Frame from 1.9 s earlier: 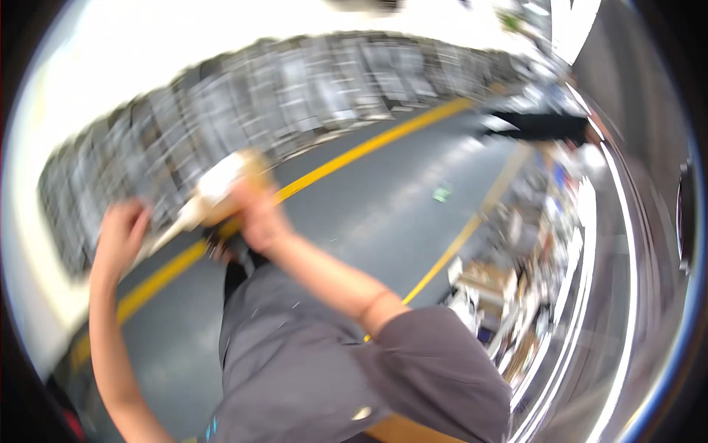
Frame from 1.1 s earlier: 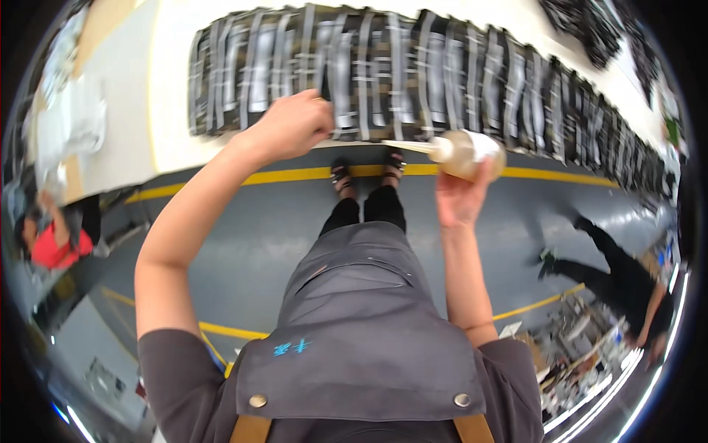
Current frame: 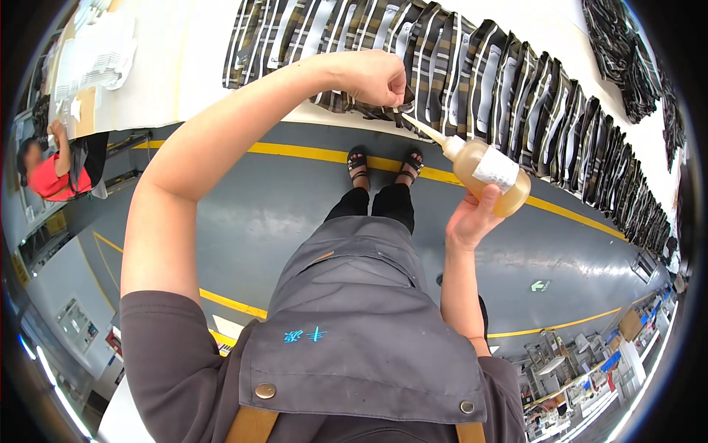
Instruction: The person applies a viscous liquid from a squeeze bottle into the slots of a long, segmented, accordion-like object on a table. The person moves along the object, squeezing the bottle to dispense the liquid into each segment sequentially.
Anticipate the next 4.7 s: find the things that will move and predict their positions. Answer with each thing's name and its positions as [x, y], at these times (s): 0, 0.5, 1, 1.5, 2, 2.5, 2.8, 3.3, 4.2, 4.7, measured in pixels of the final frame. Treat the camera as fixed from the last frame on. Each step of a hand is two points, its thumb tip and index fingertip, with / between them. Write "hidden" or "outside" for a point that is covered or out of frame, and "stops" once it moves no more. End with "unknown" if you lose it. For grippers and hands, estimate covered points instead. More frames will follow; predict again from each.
squeeze bottle of amber glue: [488, 175] [479, 173] [475, 173] [473, 171] [458, 170] [533, 189] [558, 129] [525, 38] [505, 37] [493, 53]
left hand: [393, 101]/[391, 98] [393, 101]/[390, 99] [394, 100]/[391, 97] [394, 101]/[390, 98] [389, 100]/[386, 97] [366, 108]/[366, 110] [329, 165]/[330, 167] [450, 194]/[448, 196] [444, 192]/[442, 193] [441, 191]/[439, 192]
right hand: [494, 188]/[510, 168] [481, 186]/[498, 167] [472, 184]/[494, 169] [470, 185]/[497, 168] [459, 183]/[481, 164] [546, 197]/[524, 165] [577, 142]/[566, 119] [540, 40]/[532, 34] [513, 33]/[514, 29] [501, 47]/[502, 41]

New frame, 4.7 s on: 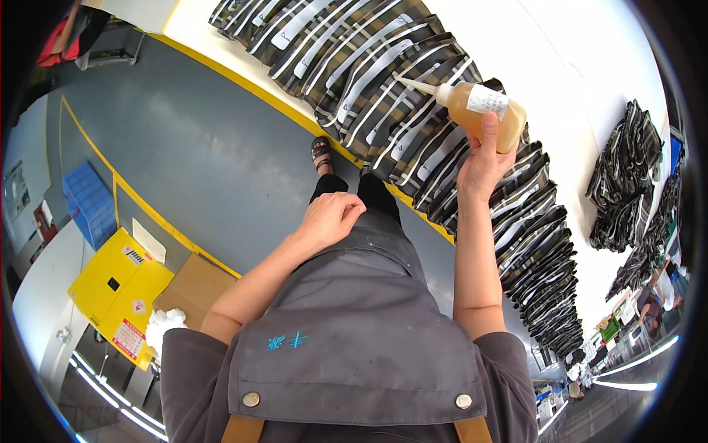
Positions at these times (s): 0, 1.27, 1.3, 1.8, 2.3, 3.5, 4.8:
squeeze bottle of amber glue: [482, 114] [486, 179] [494, 183] [465, 206] [437, 208] [432, 226] [444, 230]
left hand: [359, 208]/[358, 208] [328, 150]/[332, 143] [328, 147]/[333, 139] [336, 139]/[339, 137] [346, 125]/[343, 121] [359, 125]/[358, 118] [356, 125]/[349, 115]
right hand: [493, 114]/[503, 108] [498, 192]/[495, 168] [513, 197]/[506, 173] [483, 225]/[479, 197] [441, 224]/[459, 203] [427, 243]/[455, 224] [453, 251]/[464, 225]

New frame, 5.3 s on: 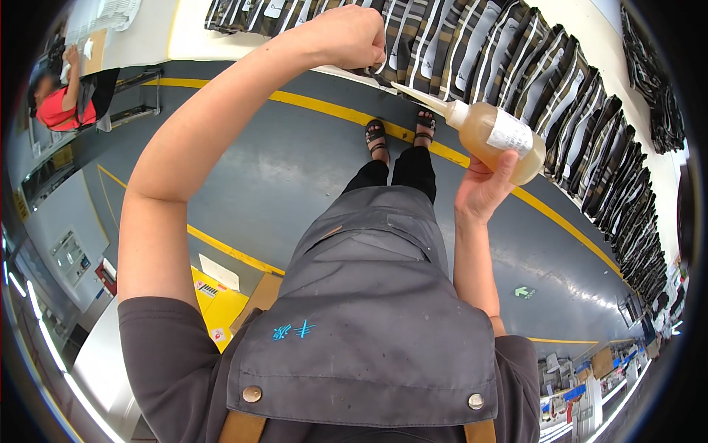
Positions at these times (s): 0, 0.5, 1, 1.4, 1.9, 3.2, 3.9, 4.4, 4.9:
squeeze bottle of amber glue: [498, 141] [494, 131] [488, 124] [490, 128] [482, 132] [496, 126] [484, 131] [550, 112] [563, 29]
left hand: [377, 56]/[367, 52] [398, 43]/[389, 42] [399, 41]/[391, 41] [396, 40]/[389, 42] [400, 41]/[388, 43] [413, 42]/[398, 45] [390, 48]/[383, 51] [351, 126]/[357, 131] [437, 172]/[440, 170]
right hand: [513, 156]/[523, 132] [505, 143]/[521, 124] [496, 134]/[508, 117] [496, 137]/[506, 120] [487, 148]/[507, 126] [505, 140]/[512, 119] [500, 145]/[507, 126] [574, 130]/[561, 106] [577, 32]/[569, 23]

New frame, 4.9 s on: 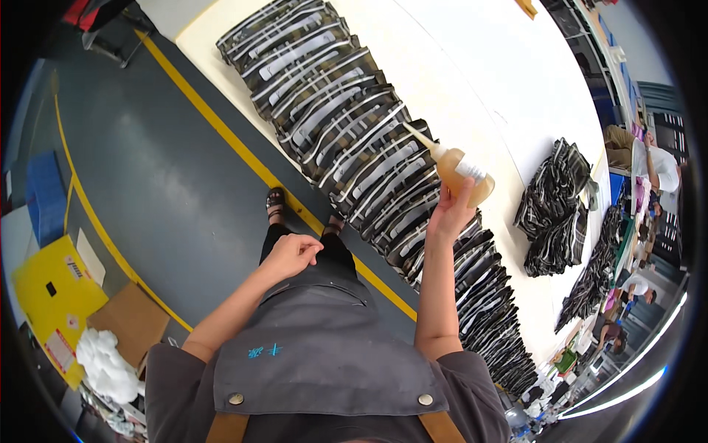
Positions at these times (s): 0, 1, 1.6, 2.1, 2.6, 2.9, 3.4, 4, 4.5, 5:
squeeze bottle of amber glue: [462, 176] [457, 145] [442, 155] [420, 168] [401, 184] [387, 199] [423, 213] [401, 202] [418, 241] [401, 254]
left hand: [317, 250]/[320, 250] [323, 249]/[324, 249] [323, 249]/[325, 249] [320, 250]/[323, 248] [317, 251]/[320, 249] [295, 232]/[297, 232] [308, 191]/[315, 180] [311, 187]/[315, 179] [311, 183]/[314, 180] [321, 184]/[317, 185]
right hand: [471, 181]/[471, 173] [466, 145]/[468, 144] [452, 154]/[451, 151] [428, 167]/[431, 162] [410, 182]/[412, 175] [393, 197]/[397, 188] [438, 220]/[433, 205] [406, 205]/[416, 199] [430, 251]/[433, 234] [409, 266]/[419, 249]

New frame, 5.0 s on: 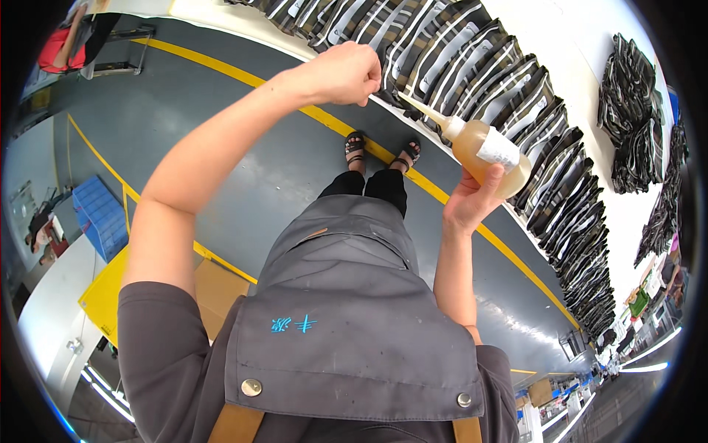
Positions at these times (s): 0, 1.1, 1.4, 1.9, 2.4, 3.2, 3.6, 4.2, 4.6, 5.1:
squeeze bottle of amber glue: [488, 155] [463, 153] [459, 152] [478, 151] [454, 149] [556, 100] [557, 74] [552, 55] [535, 53] [515, 61]
left hand: [373, 84]/[369, 88] [386, 83]/[378, 87] [388, 81]/[378, 87] [382, 83]/[374, 88] [377, 79]/[369, 82] [377, 176]/[376, 181] [407, 176]/[401, 184] [408, 175]/[402, 181] [405, 175]/[400, 178] [402, 176]/[395, 180]
right hand: [501, 168]/[507, 149] [467, 165]/[484, 151] [458, 160]/[480, 147] [485, 164]/[499, 146] [460, 162]/[480, 138] [574, 110]/[564, 97] [571, 78]/[566, 72] [561, 54]/[560, 55] [543, 50]/[546, 51] [526, 58]/[527, 56]

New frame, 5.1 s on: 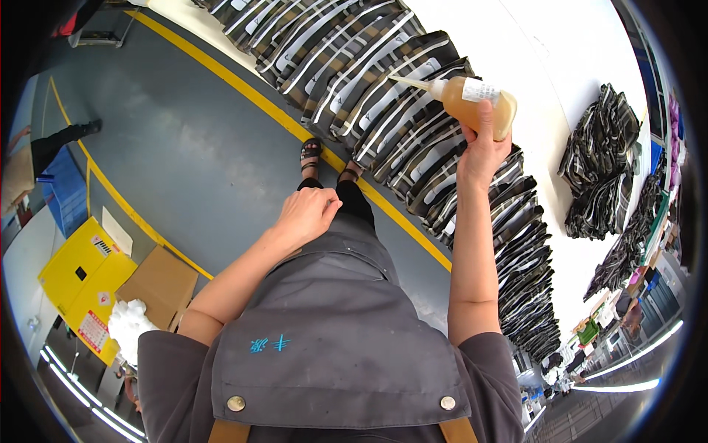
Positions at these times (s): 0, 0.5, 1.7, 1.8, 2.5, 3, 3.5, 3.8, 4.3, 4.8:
squeeze bottle of amber glue: [476, 104] [453, 119] [426, 155] [423, 157] [443, 193] [421, 192] [405, 197] [432, 203] [404, 197] [525, 149]
left hand: [337, 204]/[331, 205] [333, 206]/[330, 206] [329, 125]/[330, 119] [328, 125]/[329, 119] [348, 116]/[348, 111] [350, 114]/[347, 112] [354, 115]/[348, 113] [354, 115]/[348, 114] [353, 114]/[346, 112] [320, 190]/[328, 190]
right hand: [487, 103]/[492, 99] [465, 116]/[468, 109] [435, 158]/[444, 144] [431, 160]/[440, 146] [451, 204]/[460, 186] [420, 201]/[440, 188] [402, 210]/[431, 193] [430, 215]/[453, 200] [400, 211]/[429, 190] [539, 158]/[539, 146]

